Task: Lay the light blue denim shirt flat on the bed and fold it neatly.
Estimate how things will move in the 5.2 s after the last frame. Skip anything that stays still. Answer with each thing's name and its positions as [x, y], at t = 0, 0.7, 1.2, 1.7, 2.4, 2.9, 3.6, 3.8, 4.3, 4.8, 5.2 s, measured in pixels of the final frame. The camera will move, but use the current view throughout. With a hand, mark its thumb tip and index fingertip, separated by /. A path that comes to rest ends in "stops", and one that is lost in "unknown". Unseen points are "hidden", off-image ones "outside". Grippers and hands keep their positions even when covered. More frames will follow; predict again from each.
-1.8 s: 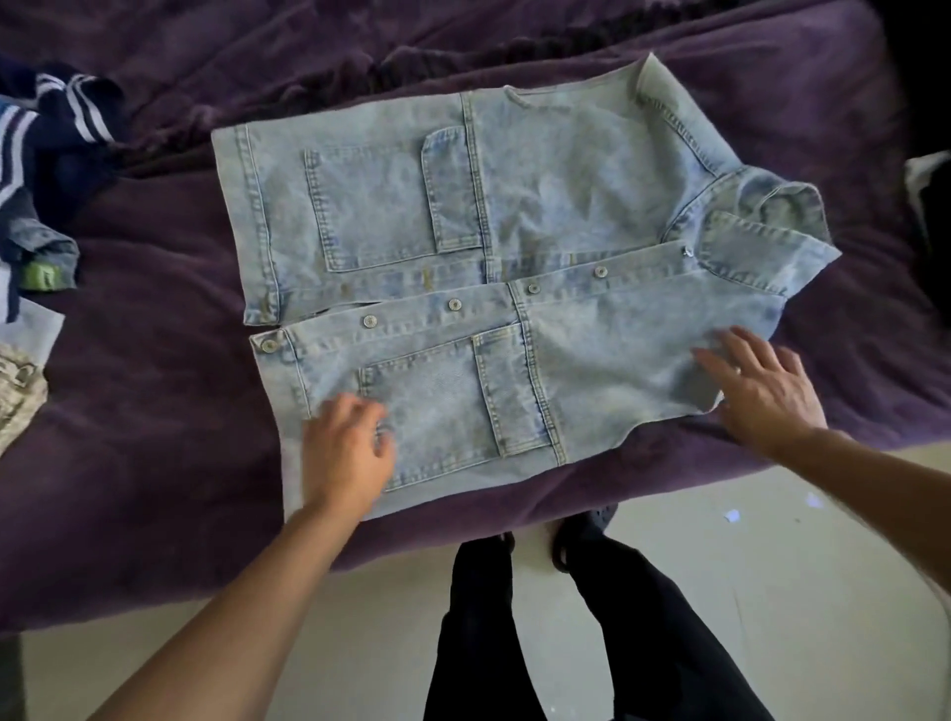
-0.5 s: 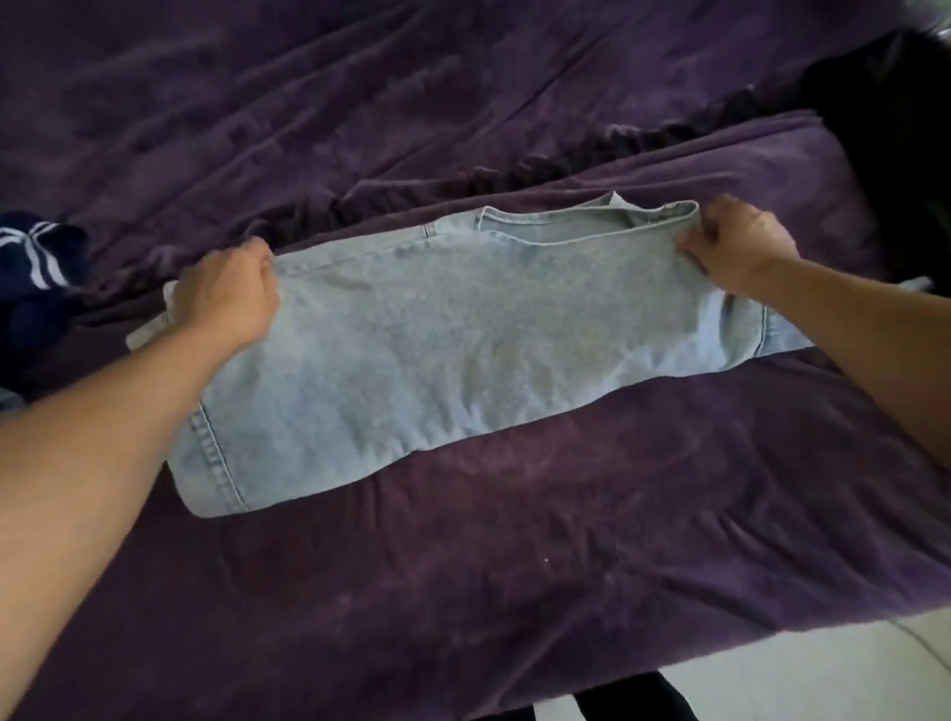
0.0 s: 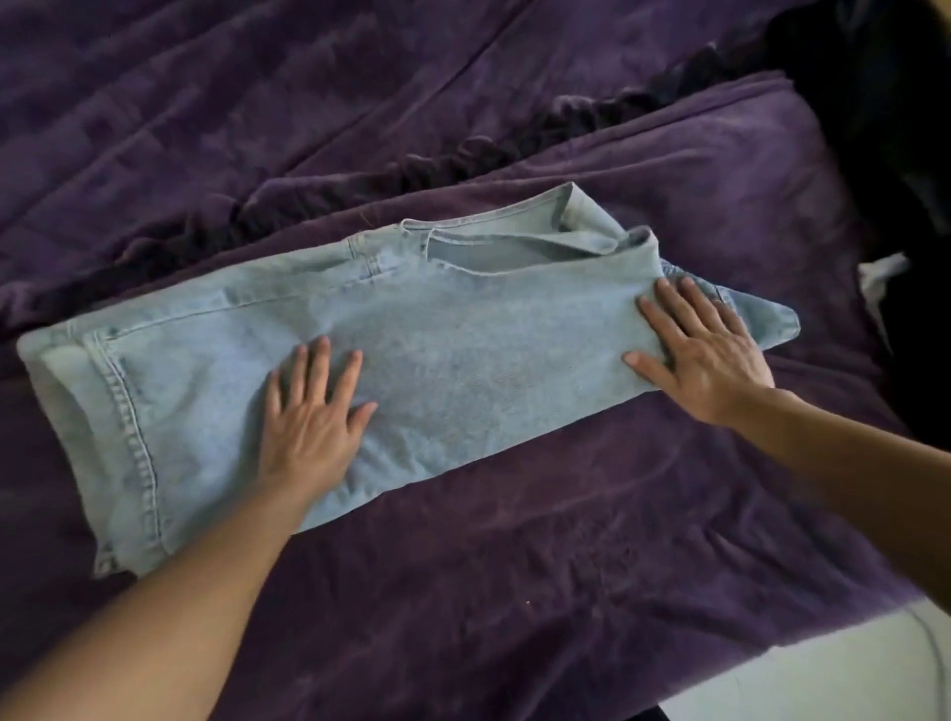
light blue denim shirt: [423, 364] [424, 353] [346, 364] [334, 373] [149, 431] [213, 417] [548, 554] [829, 550] outside [925, 112] [889, 124]
left hand: [368, 399]/[347, 348] [387, 388]/[381, 358] [343, 433]/[331, 384] [271, 469]/[270, 429] outside [113, 450]/[54, 419] [455, 595]/[397, 517] [838, 609]/[755, 511] outside outside/[935, 114] [924, 200]/[888, 156]
right hand: [630, 353]/[644, 296] [641, 300]/[652, 292] [502, 295]/[506, 279] [453, 331]/[485, 289] [77, 520]/[70, 495] [241, 432]/[276, 369] [647, 591]/[682, 498] outside outside outside outside

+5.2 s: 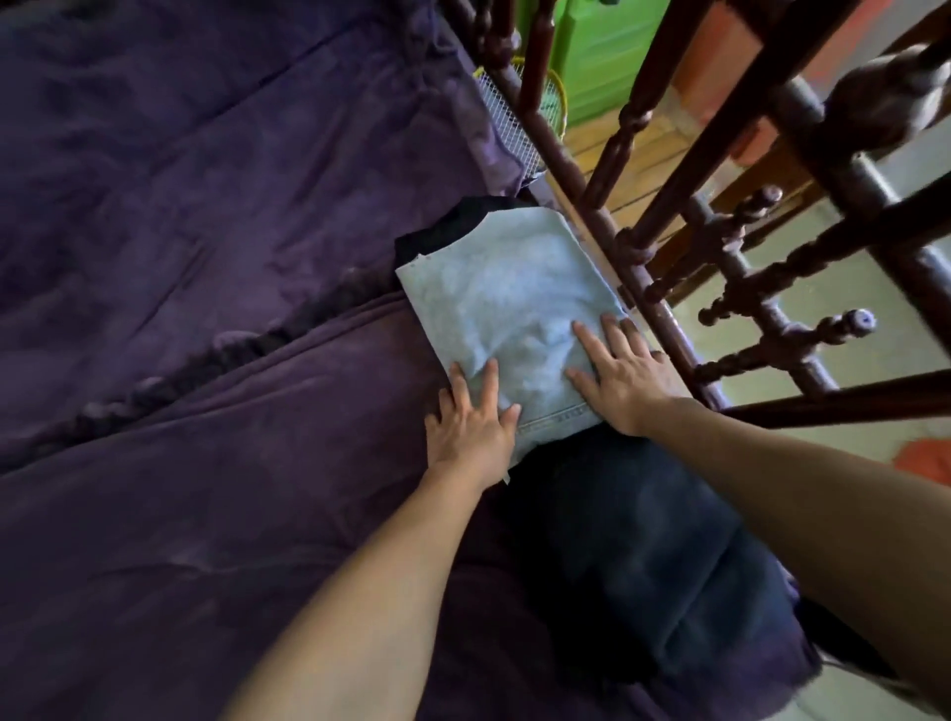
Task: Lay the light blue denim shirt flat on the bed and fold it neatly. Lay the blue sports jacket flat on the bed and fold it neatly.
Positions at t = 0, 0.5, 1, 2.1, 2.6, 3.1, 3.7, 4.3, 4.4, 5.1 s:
light blue denim shirt: [513, 315] [528, 329] stops
left hand: [512, 402]/[488, 359] outside outside unknown
right hand: [571, 367]/[582, 318] [528, 638]/[534, 601] outside unknown

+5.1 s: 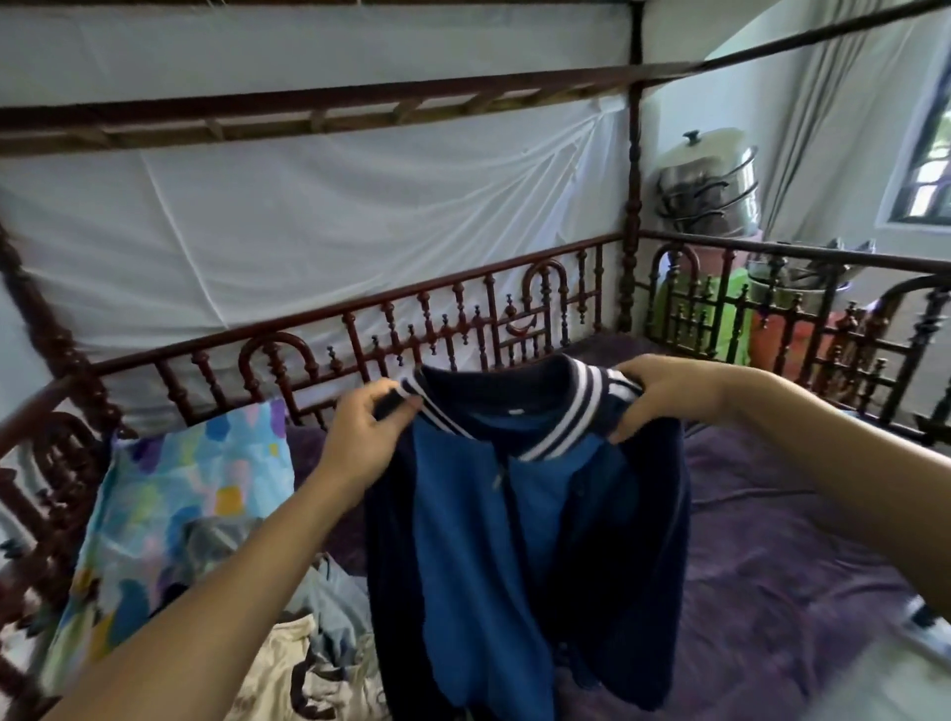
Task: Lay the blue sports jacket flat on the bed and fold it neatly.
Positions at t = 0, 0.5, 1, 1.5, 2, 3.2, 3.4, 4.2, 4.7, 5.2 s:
blue sports jacket: [520, 543] [498, 536] [510, 535] [624, 503] [713, 556] [692, 546] [688, 542] [681, 562] [680, 573] [672, 555]
left hand: [424, 395]/[427, 403] [339, 374]/[333, 378] [419, 318]/[412, 321] [573, 351]/[579, 354] [680, 398]/[679, 398] [535, 518]/[526, 525] [565, 517]/[544, 519] [577, 526]/[560, 518] [597, 512]/[582, 496] [749, 581]/[724, 580]
right hand: [610, 448]/[590, 422] [600, 312]/[591, 311] [649, 375]/[648, 385] [730, 402]/[728, 411] [824, 457]/[823, 466] [629, 414]/[630, 410] [640, 449]/[640, 438] [663, 513]/[647, 502] [715, 461]/[723, 449] [788, 536]/[820, 527]

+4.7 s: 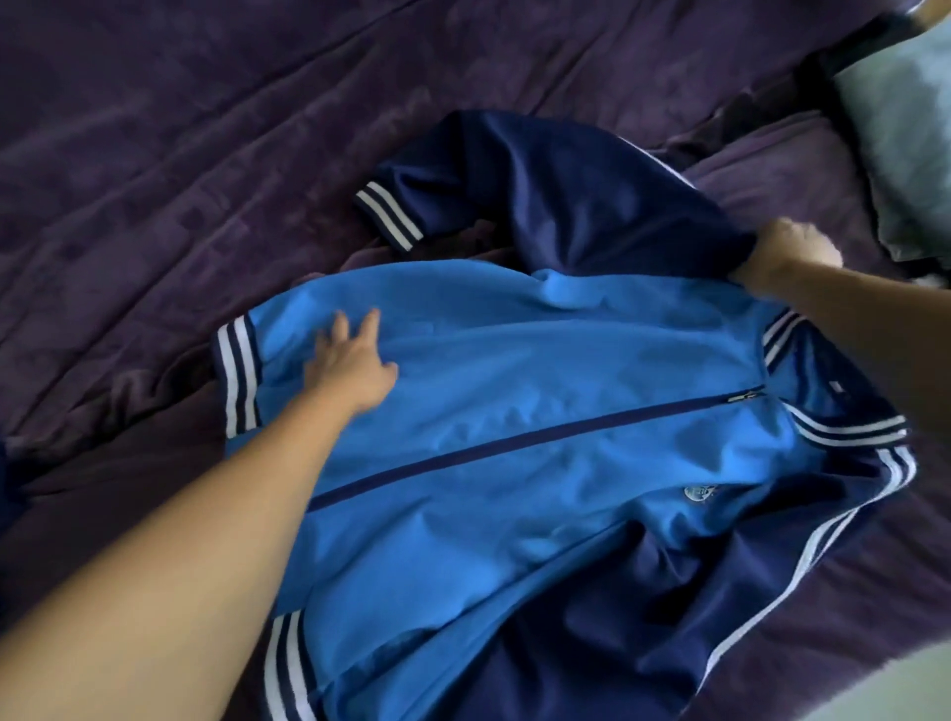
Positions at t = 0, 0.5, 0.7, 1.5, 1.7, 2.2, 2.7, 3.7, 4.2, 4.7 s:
blue sports jacket: [535, 446] [555, 445] [556, 450] [620, 555] [625, 601] [619, 551] outside [697, 428] [625, 358] [576, 384]
left hand: [390, 361]/[374, 306] [617, 670]/[573, 607] outside/[574, 690] outside outside outside outside outside [496, 206]/[476, 200] [402, 464]/[372, 471]
right hand: [725, 272]/[764, 239] [764, 522]/[843, 502] [842, 570]/[826, 559] outside/[748, 720] outside [839, 679]/[819, 611] outside [860, 407]/[905, 430] [766, 271]/[776, 276] [648, 225]/[672, 221]

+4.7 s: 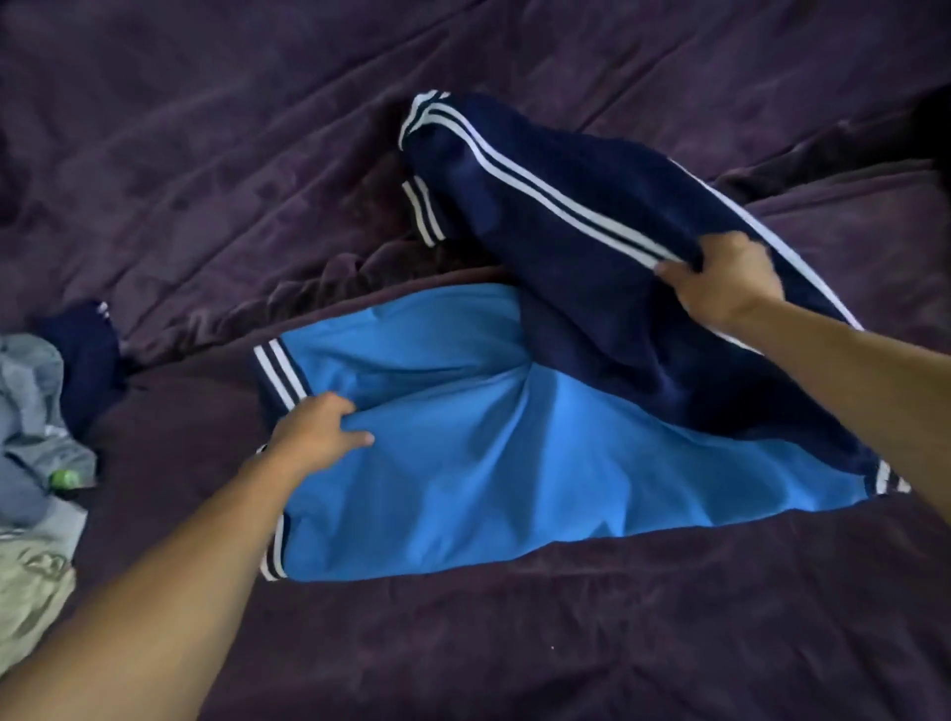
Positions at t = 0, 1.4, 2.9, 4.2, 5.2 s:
blue sports jacket: [542, 409] [579, 404] [609, 356] [544, 423] [567, 430]
left hand: [374, 439]/[349, 438] [324, 521]/[283, 490] [478, 130]/[481, 126] [269, 330]/[295, 263] [285, 485]/[302, 474]
right hand: [656, 267]/[692, 265] [854, 437]/[940, 436] [757, 315]/[767, 275] [555, 309]/[522, 285] [556, 489]/[550, 449]

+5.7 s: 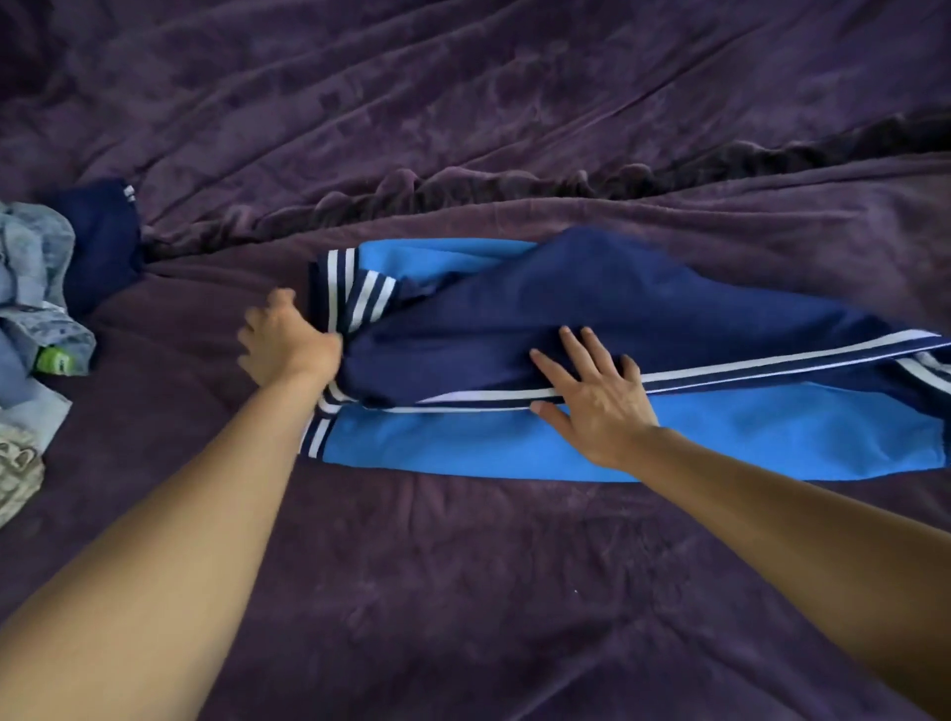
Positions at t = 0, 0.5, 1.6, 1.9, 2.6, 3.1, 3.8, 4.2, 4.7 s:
blue sports jacket: [609, 364] [615, 383] [577, 368] [536, 360] [402, 351] [392, 350] [459, 433] [820, 716] outside
left hand: [331, 336]/[294, 299] [473, 377]/[467, 336] [562, 360]/[574, 328] [582, 400]/[593, 358] [199, 386]/[217, 372] [356, 322]/[331, 279] [397, 374]/[381, 338] [742, 620]/[702, 553] outside
right hand: [536, 401]/[538, 350] [753, 411]/[770, 363] [715, 396]/[699, 384] [693, 347]/[704, 332] [358, 313]/[396, 302] [473, 362]/[480, 315] [512, 421]/[550, 371] [916, 716]/outside outside

